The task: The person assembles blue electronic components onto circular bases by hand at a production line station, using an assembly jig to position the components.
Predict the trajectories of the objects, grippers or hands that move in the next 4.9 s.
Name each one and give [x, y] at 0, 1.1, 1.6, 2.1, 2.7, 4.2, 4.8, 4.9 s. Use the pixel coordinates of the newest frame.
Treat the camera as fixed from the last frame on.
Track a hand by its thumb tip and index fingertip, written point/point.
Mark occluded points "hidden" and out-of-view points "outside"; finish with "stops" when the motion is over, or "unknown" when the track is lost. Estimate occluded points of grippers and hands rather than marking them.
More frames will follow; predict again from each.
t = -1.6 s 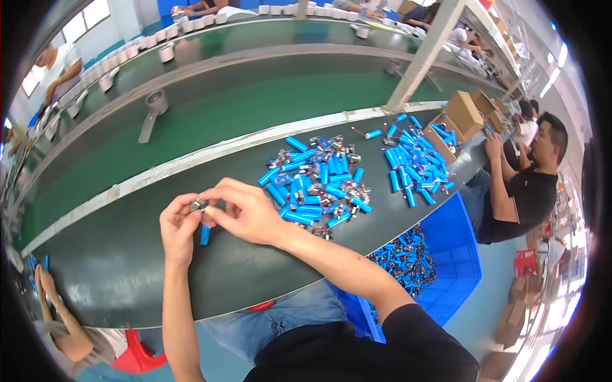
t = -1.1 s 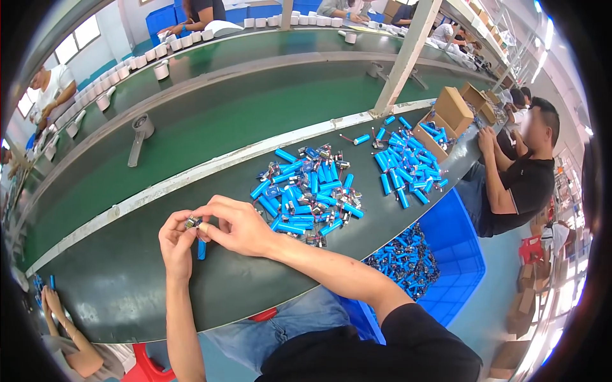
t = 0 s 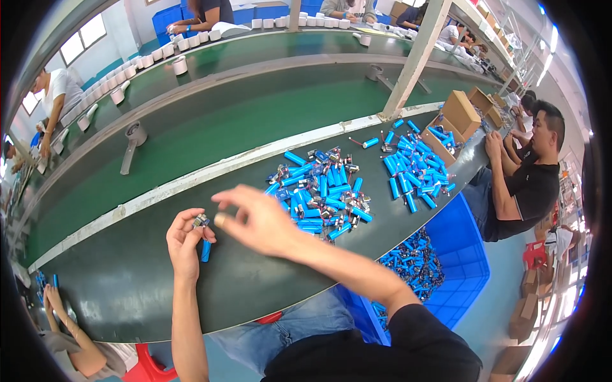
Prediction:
blue battery with wired circuit board: [205, 244] [200, 239] [193, 213] hidden hidden [225, 262] stops
gray handheld fan housing: [379, 76] [320, 68] [230, 224] [224, 238] stops
left hand: [199, 225]/[201, 209] [194, 220]/[195, 202] [199, 209]/[201, 206] [246, 247]/[235, 243] [231, 250]/[226, 244] [224, 253]/[222, 230] stops
right hand: [223, 209]/[221, 193] [325, 85]/[338, 79] [252, 250]/[263, 217] [247, 221]/[236, 216] [241, 219]/[233, 213] [235, 236]/[233, 232] stops

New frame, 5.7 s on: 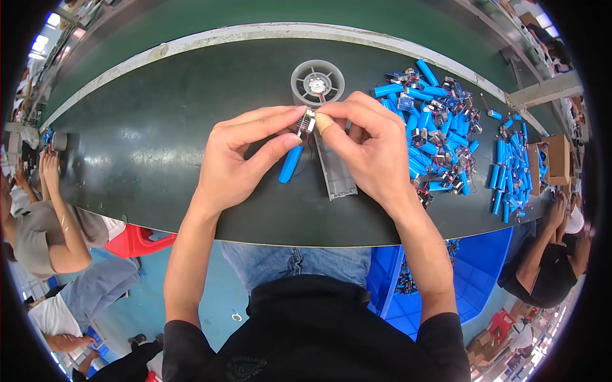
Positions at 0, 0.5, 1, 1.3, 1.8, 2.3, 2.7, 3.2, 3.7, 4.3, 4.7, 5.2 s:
blue battery with wired circuit board: [293, 159] [290, 162] [288, 167] [290, 167] [288, 170] [290, 174] [290, 176] [287, 173] [288, 171] [276, 182] [282, 167] outside
gray handheld fan housing: [324, 124] [324, 124] [324, 124] [324, 124] [324, 124] [324, 124] [324, 124] [324, 124] [324, 124] [322, 129] [320, 118] outside
left hand: [294, 140]/[305, 111] [295, 145]/[308, 114] [298, 147]/[306, 116] [296, 147]/[306, 118] [294, 144]/[310, 118] [290, 148]/[310, 125] [289, 147]/[308, 122] [290, 145]/[307, 121] [289, 146]/[307, 120] [293, 145]/[304, 108] [305, 166]/[291, 108] [278, 5]/outside
right hand: [323, 123]/[322, 113] [325, 126]/[323, 114] [326, 130]/[329, 123] [325, 130]/[329, 124] [323, 132]/[329, 127] [323, 132]/[328, 125] [321, 130]/[324, 120] [322, 128]/[323, 116] [321, 128]/[322, 116] [347, 160]/[358, 152] [345, 151]/[354, 159] outside/[320, 8]

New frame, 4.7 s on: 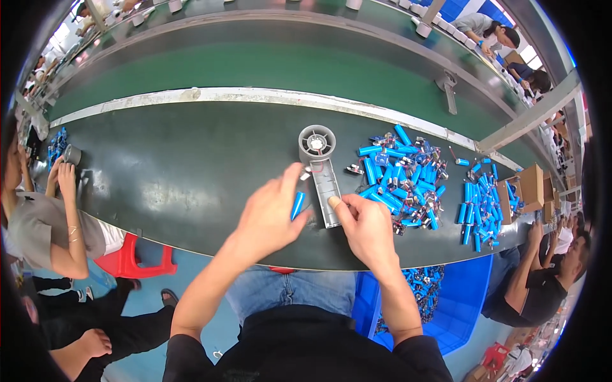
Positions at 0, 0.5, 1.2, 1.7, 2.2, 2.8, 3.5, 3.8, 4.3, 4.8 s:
blue battery with wired circuit board: [298, 201] [297, 57] [186, 75] stops
gray handheld fan housing: [322, 172] [319, 44] [208, 57] stops
gray handheld fan housing: [448, 91] [448, 91] [440, 86] [432, 81] [346, 185] [334, 195] [328, 191] stops
blue battery with wired circuit board: hidden hidden hidden hidden hidden hidden [442, 143] [435, 171] [429, 172] [433, 175]
left hand: [305, 208]/[298, 163] [291, 74]/[273, 47] [268, 75]/[260, 60] [286, 96]/[284, 82] [324, 157]/[315, 111] [324, 170]/[327, 136] [332, 173]/[335, 142] stops
right hand: [336, 198]/[342, 205] [318, 66]/[324, 78] [416, 93]/[426, 101] [401, 83]/[399, 88] [359, 161]/[370, 155] [395, 155]/[397, 145] [453, 140]/[449, 130] [444, 157]/[439, 152] [434, 168]/[437, 162] [440, 171]/[441, 165]

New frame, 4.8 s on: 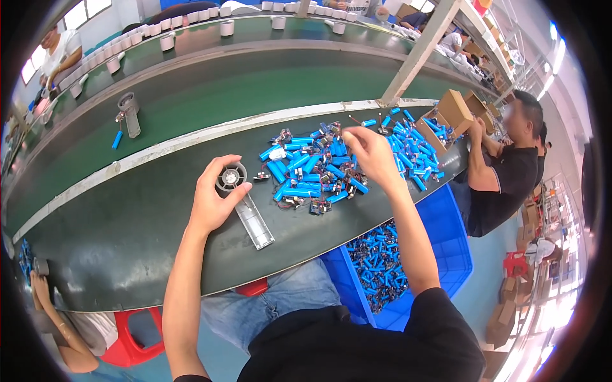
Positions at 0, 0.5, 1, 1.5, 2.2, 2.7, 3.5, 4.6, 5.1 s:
blue battery with wired circuit board: [339, 145] [332, 146] [311, 148] [218, 210] [216, 220] [214, 223] [210, 229] [230, 240] [230, 241]
left hand: [247, 186]/[239, 160] [245, 186]/[239, 160] [244, 180]/[236, 153] [204, 201]/[200, 176] [229, 210]/[228, 210] [222, 211]/[224, 203] [223, 214]/[220, 197] [227, 228]/[229, 205] [226, 224]/[231, 204]
right hand: [343, 138]/[344, 133] [335, 140]/[337, 132] [332, 126]/[324, 112] [258, 183]/[248, 171] [240, 212]/[236, 204] stops

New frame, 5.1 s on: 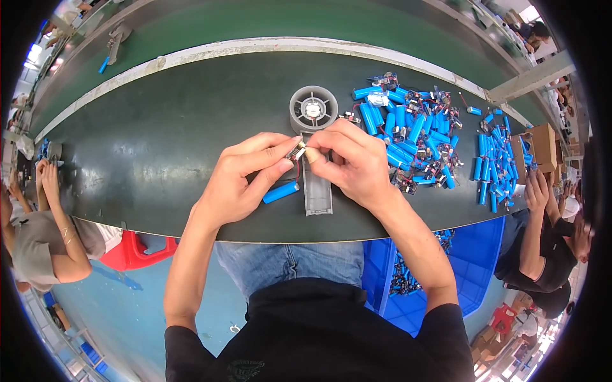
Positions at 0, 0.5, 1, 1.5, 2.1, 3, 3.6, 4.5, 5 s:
gray handheld fan housing: [316, 148] [316, 148] [316, 148] [312, 6] outside stops
blue battery with wired circuit board: [283, 188] [281, 190] [280, 183] [262, 18] outside stops
left hand: [286, 165]/[301, 141] [286, 166]/[300, 143] [279, 192]/[274, 154] [268, 36]/[258, 36] [258, 32]/[248, 39] [278, 44]/[272, 61] [275, 43]/[267, 62] [257, 46]/[242, 64] [251, 43]/[230, 64]
right hand: [312, 151]/[313, 143] [309, 152]/[312, 143] [337, 179]/[343, 176] [321, 40]/[330, 56] [299, 19]/[314, 25] [251, 100]/[264, 119] [246, 95]/[264, 117] [226, 101]/[243, 116] [220, 99]/[243, 120]

